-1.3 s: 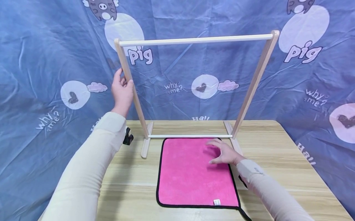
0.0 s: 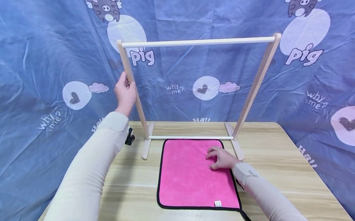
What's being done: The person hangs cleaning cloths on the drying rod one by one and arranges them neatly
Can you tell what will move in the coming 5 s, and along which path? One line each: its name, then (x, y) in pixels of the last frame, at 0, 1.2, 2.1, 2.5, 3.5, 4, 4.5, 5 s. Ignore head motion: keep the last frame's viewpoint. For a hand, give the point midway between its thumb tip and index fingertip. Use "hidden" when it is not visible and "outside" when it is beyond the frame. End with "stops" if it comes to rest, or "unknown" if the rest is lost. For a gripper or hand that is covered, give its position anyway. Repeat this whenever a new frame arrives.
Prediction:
pink cleaning cloth with black trim: (197, 172) (197, 171) (196, 170) (194, 168) (193, 161) (196, 159) (198, 155) (198, 149)
right hand: (212, 166) (212, 165) (211, 159) (211, 155) (209, 144) (212, 140) (211, 135) (211, 130)

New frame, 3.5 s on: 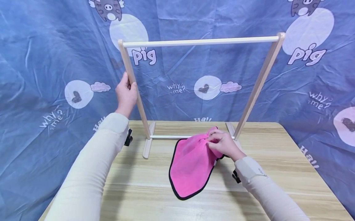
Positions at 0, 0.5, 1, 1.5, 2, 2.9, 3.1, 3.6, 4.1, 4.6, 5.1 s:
pink cleaning cloth with black trim: (194, 161) (197, 159) (200, 155) (200, 148) (201, 142) (202, 132) (203, 129) (205, 123) (207, 119) (208, 113) (208, 109)
right hand: (211, 143) (213, 139) (213, 135) (213, 130) (214, 124) (216, 112) (217, 110) (218, 101) (220, 96) (220, 90) (221, 85)

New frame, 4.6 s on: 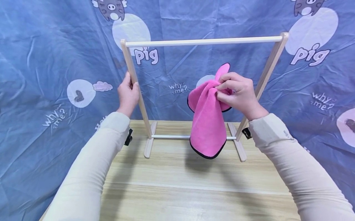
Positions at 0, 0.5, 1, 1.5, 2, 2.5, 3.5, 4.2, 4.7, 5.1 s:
pink cleaning cloth with black trim: (209, 112) (209, 108) (209, 104) (210, 100) (212, 97) (214, 93) (220, 84) (222, 75) (224, 72) (224, 70)
right hand: (221, 89) (222, 84) (223, 79) (223, 74) (225, 70) (227, 64) (233, 53) (236, 42) (237, 36) (235, 33)

